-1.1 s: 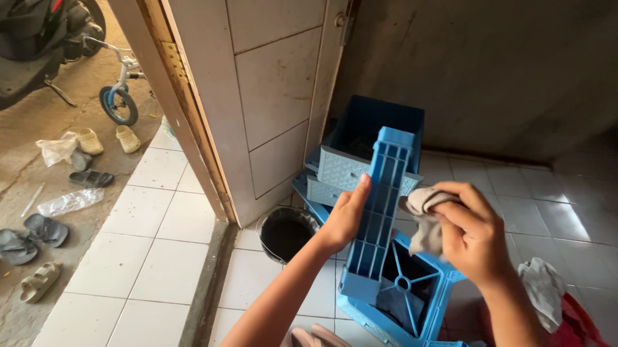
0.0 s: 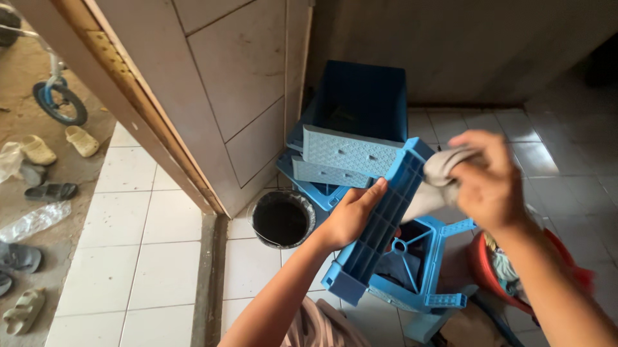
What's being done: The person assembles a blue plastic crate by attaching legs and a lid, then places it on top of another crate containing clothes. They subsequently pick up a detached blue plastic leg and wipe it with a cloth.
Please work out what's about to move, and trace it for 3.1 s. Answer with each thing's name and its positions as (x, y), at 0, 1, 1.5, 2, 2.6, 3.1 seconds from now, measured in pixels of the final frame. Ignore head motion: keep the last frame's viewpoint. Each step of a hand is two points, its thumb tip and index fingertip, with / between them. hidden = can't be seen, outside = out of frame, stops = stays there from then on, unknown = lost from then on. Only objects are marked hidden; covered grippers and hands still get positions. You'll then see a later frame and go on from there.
blue plastic crate leg: (380, 220) (367, 226) (382, 220) (372, 203) (375, 202) (403, 192)
beige wiping cloth: (435, 181) (401, 222) (406, 215) (424, 174) (389, 151) (389, 146)
left hand: (382, 179)/(396, 211) (373, 186)/(384, 211) (374, 188)/(384, 208) (355, 179)/(380, 189) (360, 183)/(377, 185) (388, 174)/(403, 177)
right hand: (463, 167)/(446, 164) (415, 237)/(398, 226) (410, 222)/(411, 219) (434, 160)/(433, 150) (390, 126)/(390, 119) (434, 172)/(428, 172)

